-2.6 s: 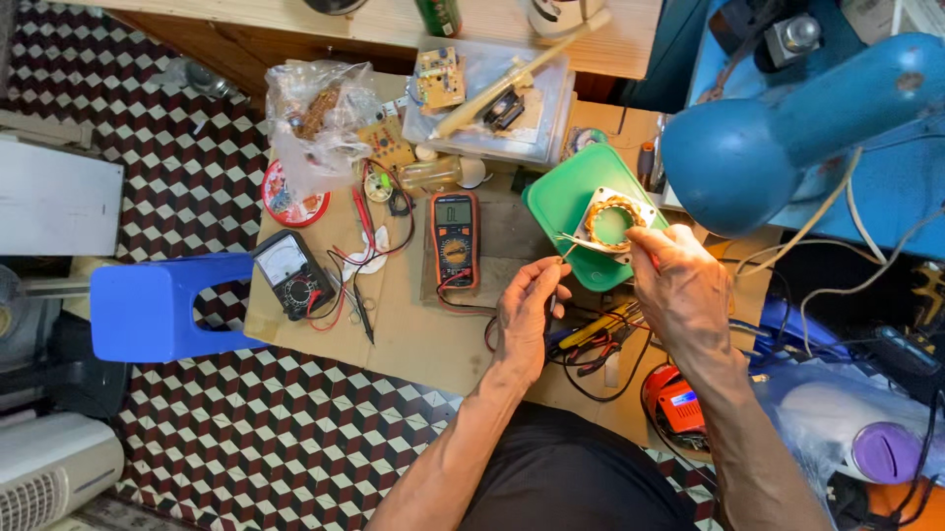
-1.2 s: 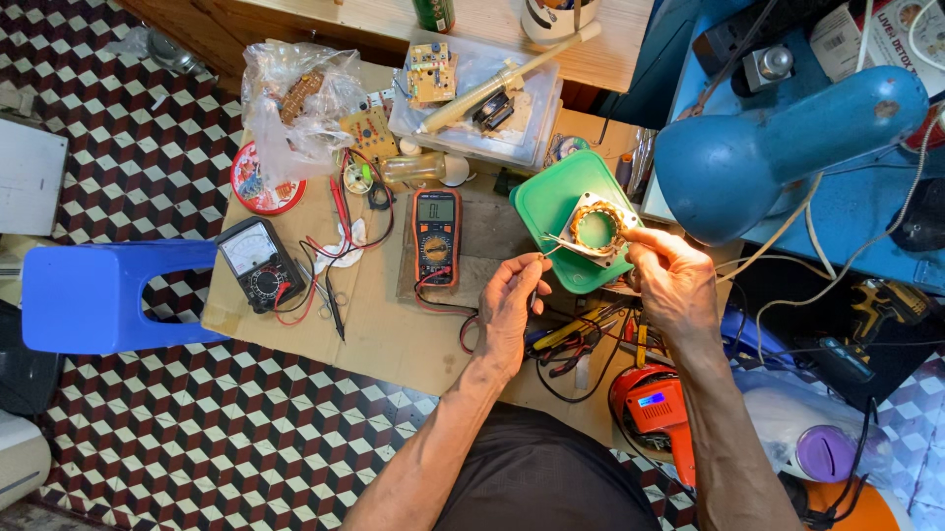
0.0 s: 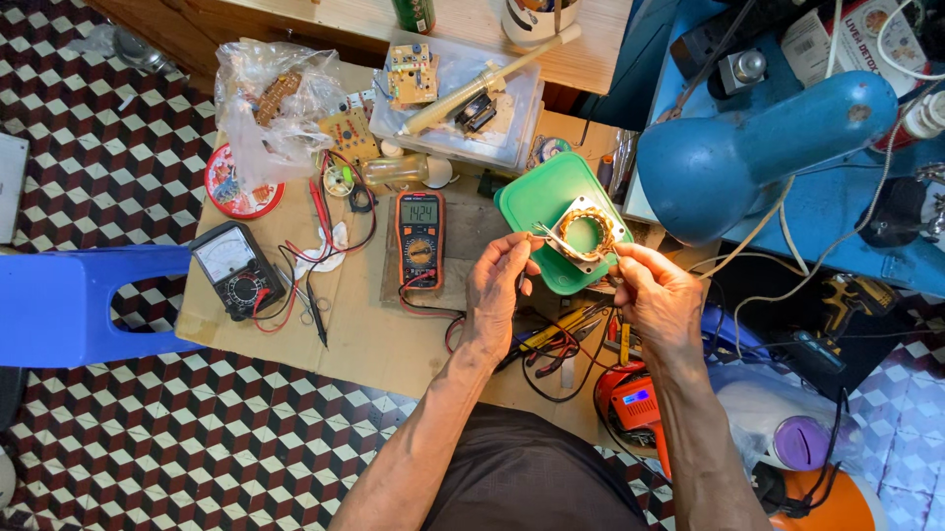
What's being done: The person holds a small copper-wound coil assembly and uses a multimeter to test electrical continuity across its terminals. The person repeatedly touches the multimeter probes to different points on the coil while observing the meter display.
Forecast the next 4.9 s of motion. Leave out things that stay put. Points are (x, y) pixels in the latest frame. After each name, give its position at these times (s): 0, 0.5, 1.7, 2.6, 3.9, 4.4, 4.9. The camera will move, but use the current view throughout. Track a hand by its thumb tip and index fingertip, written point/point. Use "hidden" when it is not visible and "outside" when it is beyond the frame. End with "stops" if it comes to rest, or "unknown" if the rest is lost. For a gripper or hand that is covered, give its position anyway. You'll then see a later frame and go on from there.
black multimeter probe: (521, 276) (521, 276) (521, 279) (573, 257) (570, 254) (576, 259) hidden
red multimeter probe: (620, 271) (623, 269) (571, 275) (601, 329) (588, 329) (575, 340) (581, 339)
left hand: (523, 246)/(530, 239) (524, 247)/(530, 241) (524, 254)/(527, 247) (596, 252)/(584, 229) (591, 237)/(587, 242) (599, 238)/(593, 236) (483, 303)/(469, 272)
right hand: (626, 262)/(616, 249) (626, 259)/(617, 245) (573, 275)/(567, 259) (612, 325)/(593, 320) (592, 324)/(576, 325) (588, 339)/(572, 341) (581, 339)/(582, 324)

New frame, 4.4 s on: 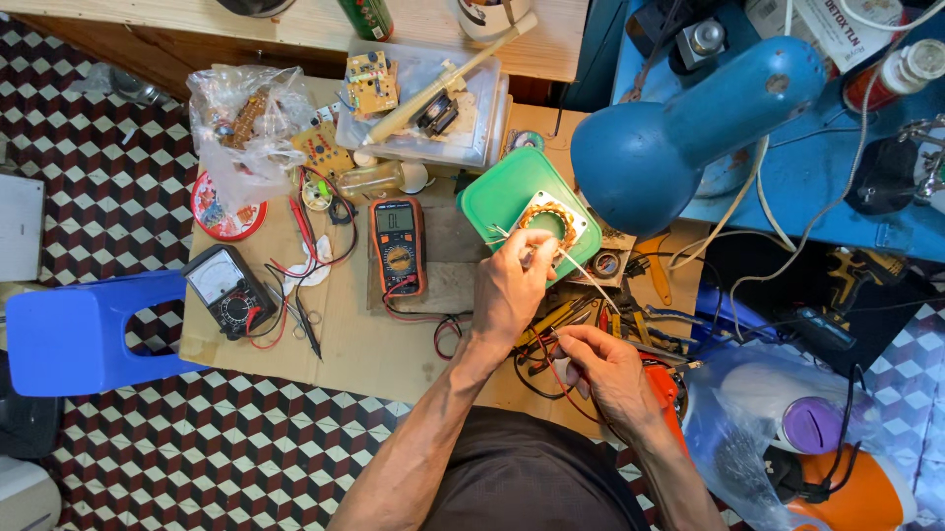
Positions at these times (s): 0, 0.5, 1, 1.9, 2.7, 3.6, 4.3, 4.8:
container with green lid: (529, 215) (529, 215) (539, 223) (512, 204) stops
left hand: (553, 240)/(550, 237) (457, 312)/(442, 282) (526, 191)/(539, 181) (516, 239)/(519, 218) (530, 240)/(517, 227) (535, 257)/(516, 227) (531, 255)/(515, 227) (528, 247)/(513, 226)
right hand: (568, 339)/(555, 342) (564, 339)/(567, 322) (556, 285)/(567, 267) (576, 240)/(574, 221) (568, 230)/(575, 221) (560, 220)/(578, 215) (569, 211)/(581, 207) (557, 221)/(572, 208)

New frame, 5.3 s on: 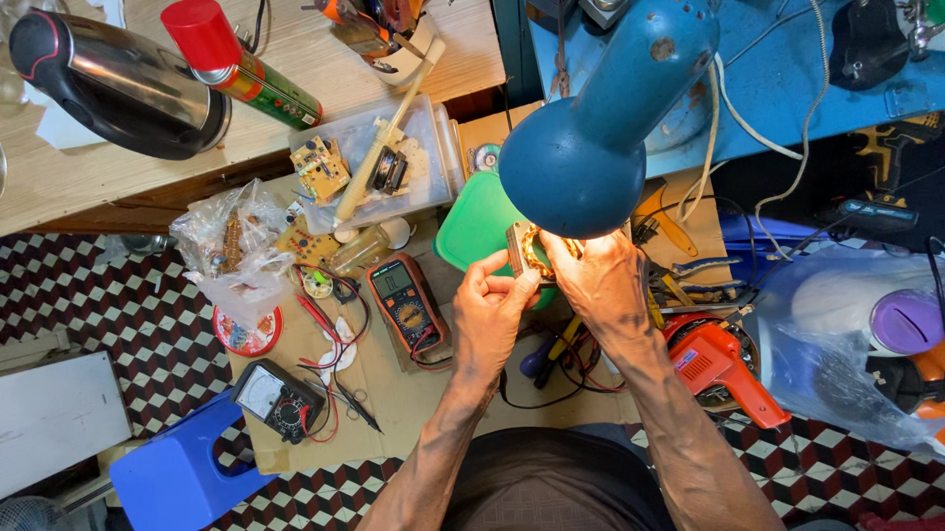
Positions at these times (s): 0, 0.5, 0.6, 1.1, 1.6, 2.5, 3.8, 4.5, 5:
copper-wound coil assembly: (534, 251) (536, 253) (541, 253) (542, 256) (548, 254) (547, 255) (534, 284) (520, 291) (520, 291)
red multimeter probe: hidden hidden hidden hidden hidden hidden (628, 341) (628, 341) (628, 320)
left hand: (534, 275)/(513, 254) (533, 275)/(510, 255) (533, 277)/(511, 255) (533, 272)/(513, 253) (536, 271)/(512, 250) (535, 275)/(513, 251) (505, 290)/(501, 262) (454, 339)/(465, 334) (484, 423)/(481, 420)
right hand: (546, 232)/(558, 217) (558, 232)/(567, 220) (584, 233)/(584, 223) (643, 202)/(624, 243) (640, 192)/(619, 224) (633, 197)/(609, 223) (718, 334)/(708, 350) (624, 380)/(620, 392) (619, 341)/(630, 335)

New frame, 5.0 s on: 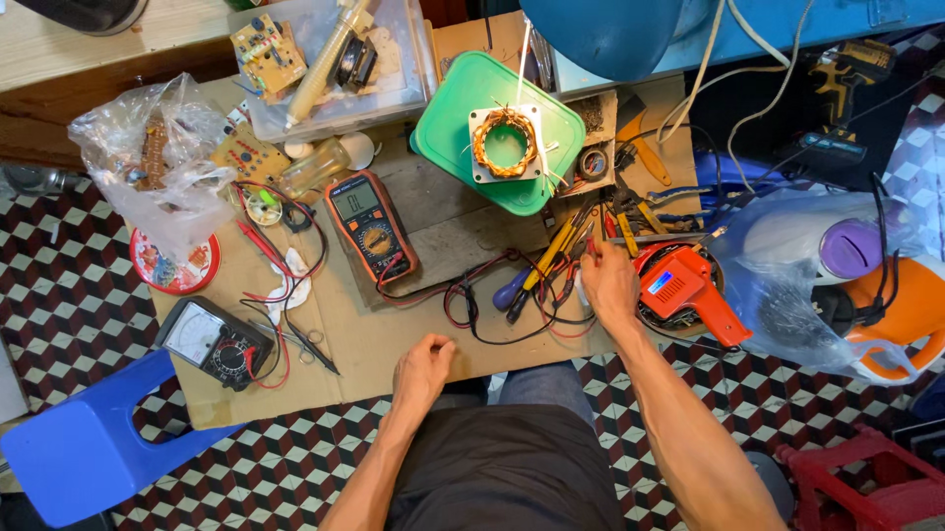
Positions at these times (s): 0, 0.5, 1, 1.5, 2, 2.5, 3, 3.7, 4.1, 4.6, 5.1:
container with green lid: (498, 133) (498, 133) (498, 133) (498, 133) (498, 133) (498, 133) (498, 133) (498, 133) (481, 110) (477, 84) (463, 106)
red multimeter probe: (596, 236) (628, 265) (642, 219) (637, 211) (609, 220) (622, 210) (631, 210) (631, 210) hidden hidden hidden
purple-handled screwdriver: (511, 291) (523, 281) (484, 310) (466, 302) (478, 292) (503, 299) stops
left hand: (450, 343)/(447, 342) (516, 303)/(509, 284) (470, 335)/(461, 312) (453, 324)/(445, 309) (448, 308)/(440, 291) (477, 324)/(486, 335) (511, 334)/(493, 323) (453, 235)/(468, 236) (406, 95)/(424, 91) (410, 115)/(427, 108) (387, 121)/(408, 110)
right hand: (587, 257)/(597, 253) (611, 268)/(622, 260) (625, 234)/(632, 222) (623, 230)/(634, 216) (624, 247)/(624, 224) (630, 273)/(636, 287) (624, 337)/(629, 336) (578, 269)/(573, 279) (601, 160)/(585, 153) (602, 68)/(572, 70) (553, 80)/(524, 86)

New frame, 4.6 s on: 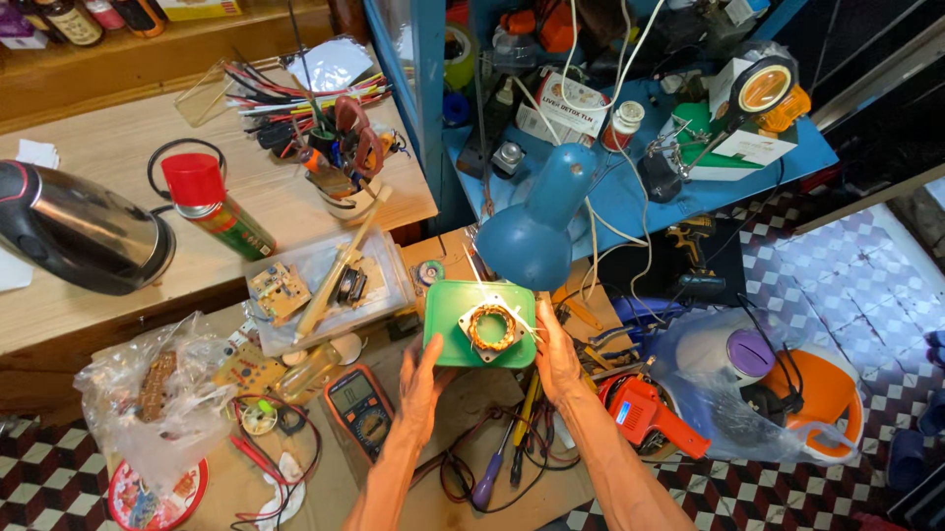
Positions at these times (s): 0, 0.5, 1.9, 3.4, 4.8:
container with green lid: (480, 324) (465, 334) (452, 347) (480, 352) (482, 359)
orange digital multimeter: (363, 412) (363, 412) (363, 412) (363, 420) (386, 415)
left hand: (431, 345)/(432, 334) (411, 350)/(415, 336) (390, 354)/(377, 344) (350, 446)/(326, 450) (321, 378)/(325, 384)
right hand: (549, 303)/(525, 299) (513, 305)/(491, 308) (505, 306)/(482, 327) (544, 381)/(525, 395) (489, 483)/(491, 489)

